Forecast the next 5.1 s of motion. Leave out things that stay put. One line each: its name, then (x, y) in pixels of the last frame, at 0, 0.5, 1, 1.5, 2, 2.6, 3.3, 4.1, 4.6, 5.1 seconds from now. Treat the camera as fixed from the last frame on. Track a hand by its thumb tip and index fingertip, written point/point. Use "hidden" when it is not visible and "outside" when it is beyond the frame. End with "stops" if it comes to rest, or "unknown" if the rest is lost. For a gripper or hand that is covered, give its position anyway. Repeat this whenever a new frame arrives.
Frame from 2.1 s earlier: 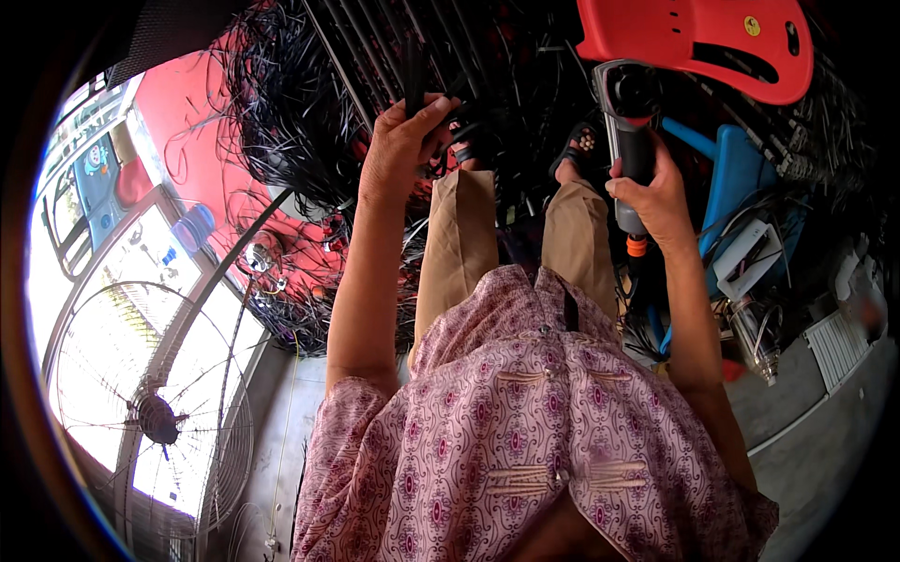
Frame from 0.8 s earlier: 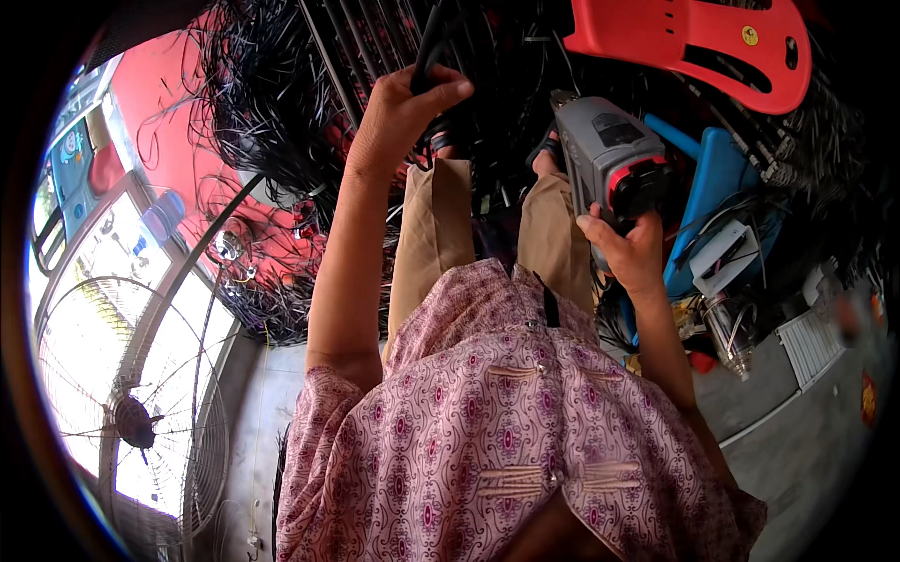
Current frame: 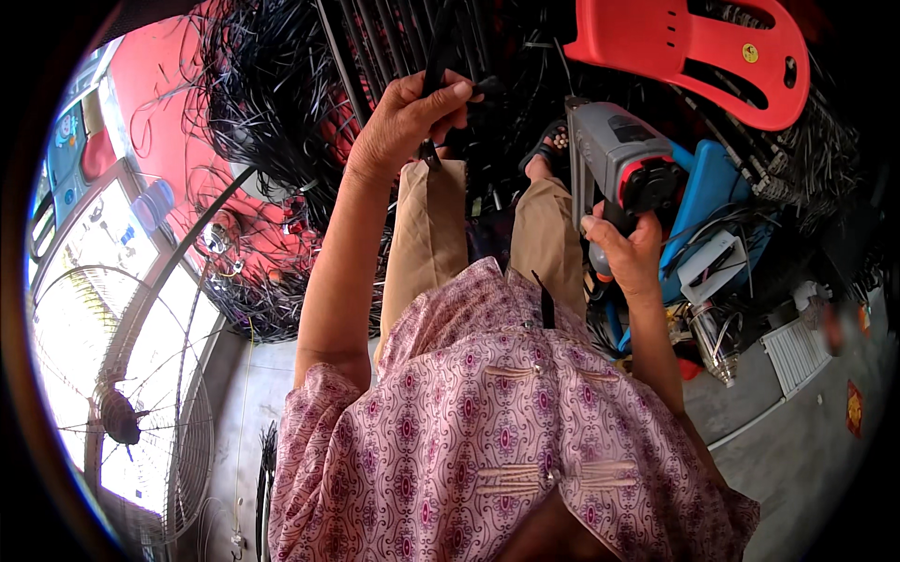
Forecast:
grey and red pneumatic staple gun: (622, 163) (617, 162) (618, 159) (590, 161) (572, 160) (557, 155) (542, 148) (656, 170) (645, 171) (647, 166)
black plastic weaving strips: (433, 73) (445, 77) (452, 79) (471, 72) (480, 75) (485, 78) (484, 81) (478, 69) (460, 63) (353, 76)
left hand: (468, 88)/(473, 96) (467, 89)/(470, 101) (476, 98)/(470, 100) (485, 91)/(466, 87) (493, 92)/(465, 84) (492, 93)/(472, 85) (495, 93)/(474, 82) (498, 106)/(492, 87) (474, 73)/(471, 82) (372, 72)/(393, 80)
right hand: (589, 220)/(602, 208) (586, 219)/(599, 212) (584, 215)/(596, 209) (564, 218)/(572, 200) (560, 223)/(563, 187) (557, 219)/(562, 168) (545, 202)/(559, 156) (621, 205)/(630, 210) (610, 205)/(616, 213) (615, 201)/(623, 207)

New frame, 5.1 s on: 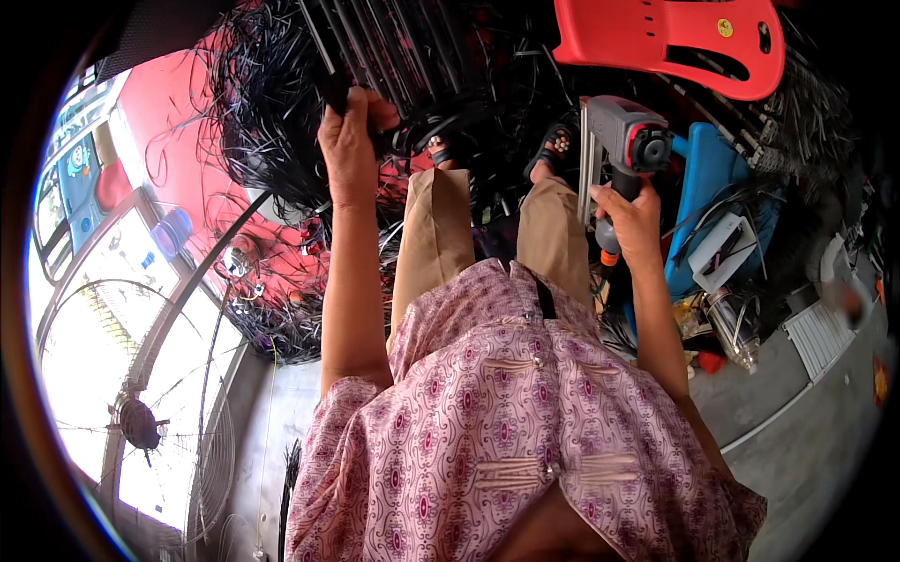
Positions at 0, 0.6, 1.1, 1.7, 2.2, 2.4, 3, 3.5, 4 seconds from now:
grey and red pneumatic staple gun: (623, 146) (620, 131) (613, 134) (568, 124) (566, 113) (563, 115) (538, 120) (530, 118) (512, 113)
black plastic weaving strips: (342, 96) (116, 224) (420, 53) (434, 71) (430, 72) (438, 71) (447, 68) stops
left hand: (357, 91)/(377, 96) (149, 225)/(149, 202) (441, 57)/(449, 59) (449, 71)/(442, 69) (445, 79)/(438, 67) (453, 77)/(440, 66) stops
right hand: (596, 184)/(605, 189) (596, 168)/(607, 171) (583, 180)/(594, 183) (550, 171)/(562, 169) (543, 170)/(555, 165) (543, 170)/(549, 159) (534, 174)/(542, 155) (535, 174)/(535, 142) (521, 167)/(526, 124)

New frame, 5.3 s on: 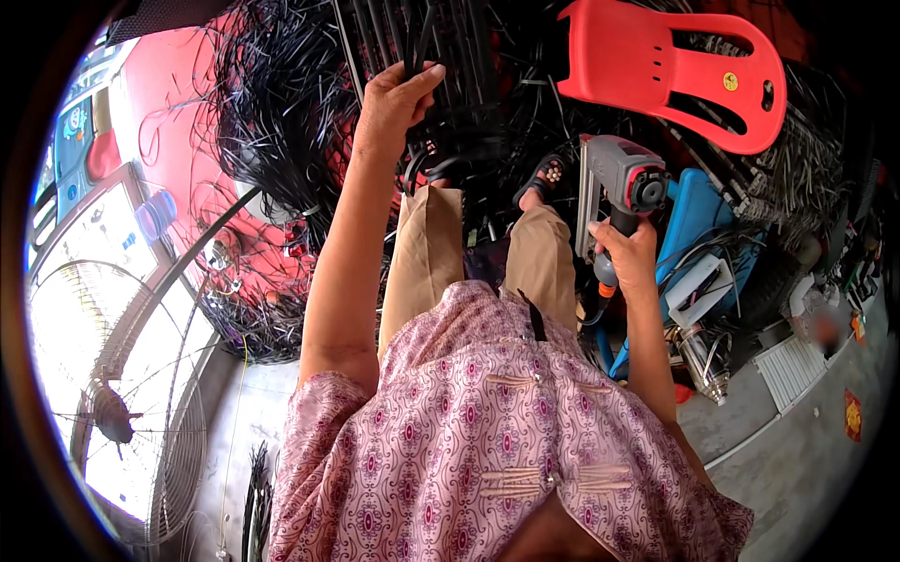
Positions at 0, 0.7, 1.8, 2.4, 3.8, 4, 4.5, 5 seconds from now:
grey and red pneumatic staple gun: (620, 183) (619, 168) (587, 171) (598, 173) (545, 156) (543, 157) (598, 165) (669, 212)
black plastic weaving strips: (415, 59) (445, 68) (428, 54) (433, 52) (465, 83) (467, 83) (454, 74) (266, 156)
left hand: (439, 71)/(441, 71) (464, 85)/(461, 82) (432, 75)/(439, 77) (450, 76)/(450, 67) (476, 99)/(461, 97) (478, 100)/(462, 101) (458, 84)/(460, 90) (265, 153)/(275, 145)
right hand: (594, 224)/(603, 230) (589, 211)/(597, 216) (563, 220)/(574, 209) (571, 222)/(582, 220) (544, 215)/(544, 173) (543, 212)/(546, 170) (560, 215)/(570, 201) (639, 234)/(652, 214)

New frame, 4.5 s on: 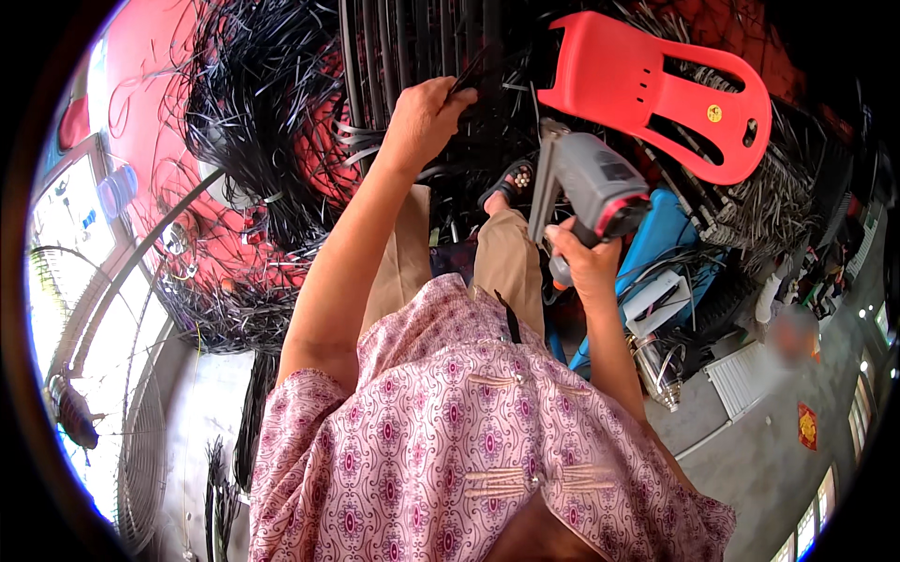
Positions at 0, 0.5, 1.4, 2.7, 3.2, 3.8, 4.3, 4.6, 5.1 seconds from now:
grey and red pneumatic staple gun: (591, 190) (646, 236) (623, 274) (543, 179) (534, 176) (534, 171) (531, 169) (531, 167) (594, 201)
black plastic weaving strips: (463, 80) (248, 141) (401, 81) (444, 99) (445, 101) (446, 100) (446, 101) (450, 102) (427, 82)
left hand: (466, 91)/(465, 97) (248, 137)/(258, 129) (437, 106)/(429, 114) (462, 106)/(441, 109) (464, 108)/(443, 108) (465, 108)/(444, 111) (464, 109)/(446, 109) (468, 109)/(449, 111) (433, 66)/(434, 86)
right hand: (550, 233)/(560, 221) (616, 254)/(629, 236) (588, 298)/(596, 301) (520, 225)/(533, 211) (515, 221)/(525, 209) (519, 218)/(531, 201) (519, 220)/(532, 185) (518, 212)/(532, 192) (564, 231)/(576, 230)

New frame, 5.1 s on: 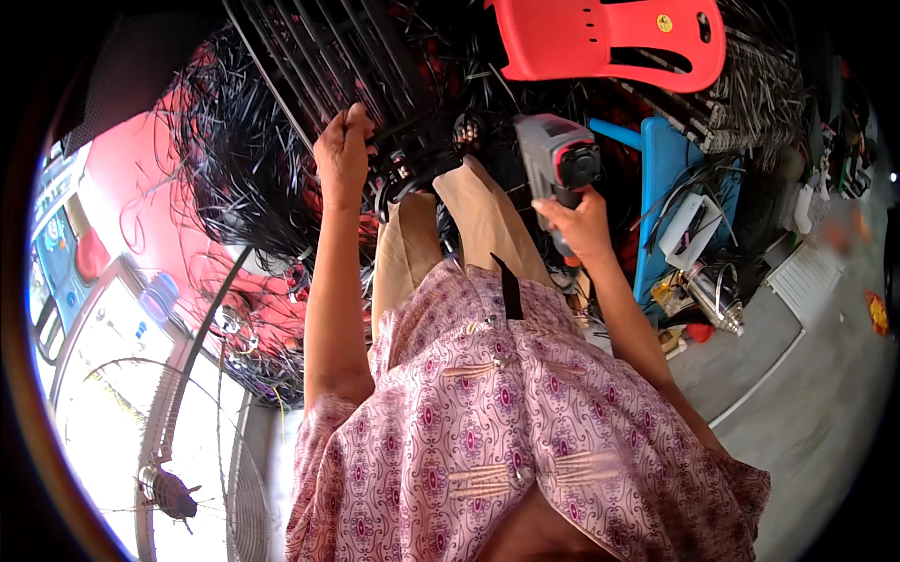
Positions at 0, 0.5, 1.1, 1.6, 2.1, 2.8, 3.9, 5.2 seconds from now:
grey and red pneumatic staple gun: (558, 162) (602, 193) (585, 187) (567, 180) (496, 184) (469, 170) (463, 164) (570, 161)
black plastic weaving strips: (360, 124) (341, 115) (356, 117) (387, 125) (390, 127) (391, 126) (391, 126) (373, 92)
left hand: (357, 109)/(369, 123) (328, 84)/(373, 97) (352, 92)/(368, 97) (403, 117)/(389, 123) (406, 118)/(392, 122) (405, 119)/(394, 125) (406, 120)/(395, 126) (380, 95)/(380, 89)
right hand: (538, 201)/(552, 196) (578, 221)/(590, 207) (561, 218)/(572, 202) (546, 221)/(557, 204) (505, 216)/(506, 191) (482, 203)/(481, 182) (481, 197)/(483, 159) (554, 198)/(566, 189)

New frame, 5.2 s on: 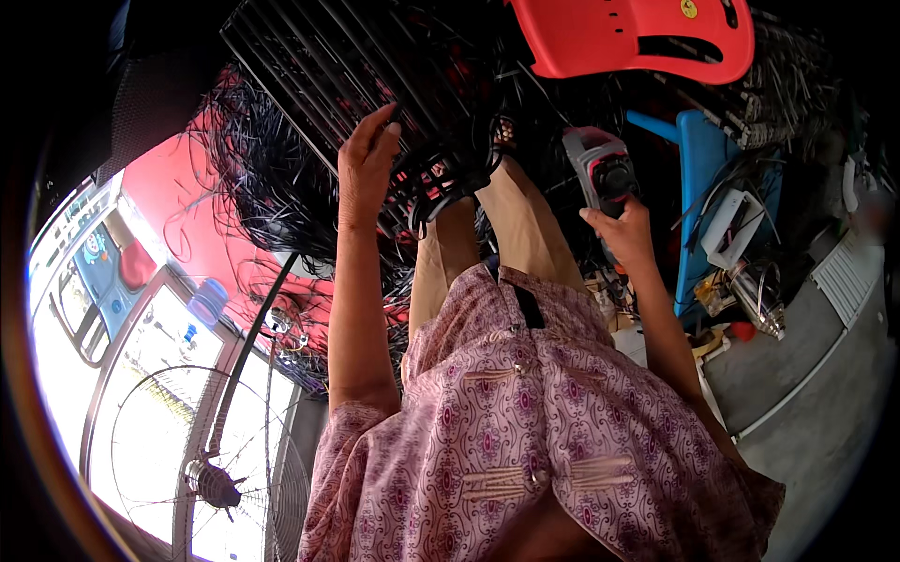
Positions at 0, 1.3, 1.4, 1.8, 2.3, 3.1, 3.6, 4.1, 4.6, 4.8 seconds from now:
grey and red pneumatic staple gun: (599, 171) (453, 156) (450, 154) (441, 154) (538, 177) (861, 293) (825, 185) (806, 182) stops
black plastic weaving strips: (390, 121) (416, 142) (414, 143) (414, 143) (403, 147) hidden hidden hidden hidden hidden
left hand: (396, 124)/(397, 117) (427, 138)/(419, 139) (426, 137)/(419, 137) (426, 138)/(419, 138) (418, 139)/(412, 138) (444, 139)/(409, 115) (460, 151)/(420, 120) (482, 140)/(449, 113) (479, 150)/(450, 127) (467, 142)/(445, 119)
right hand: (584, 211)/(596, 200) (505, 215)/(505, 158) (505, 210)/(505, 158) (505, 212)/(502, 156) (502, 209)/(504, 167) (698, 203)/(718, 196) (691, 163)/(712, 168) (687, 195)/(701, 194) (715, 187)/(723, 188) (789, 118)/(799, 118)

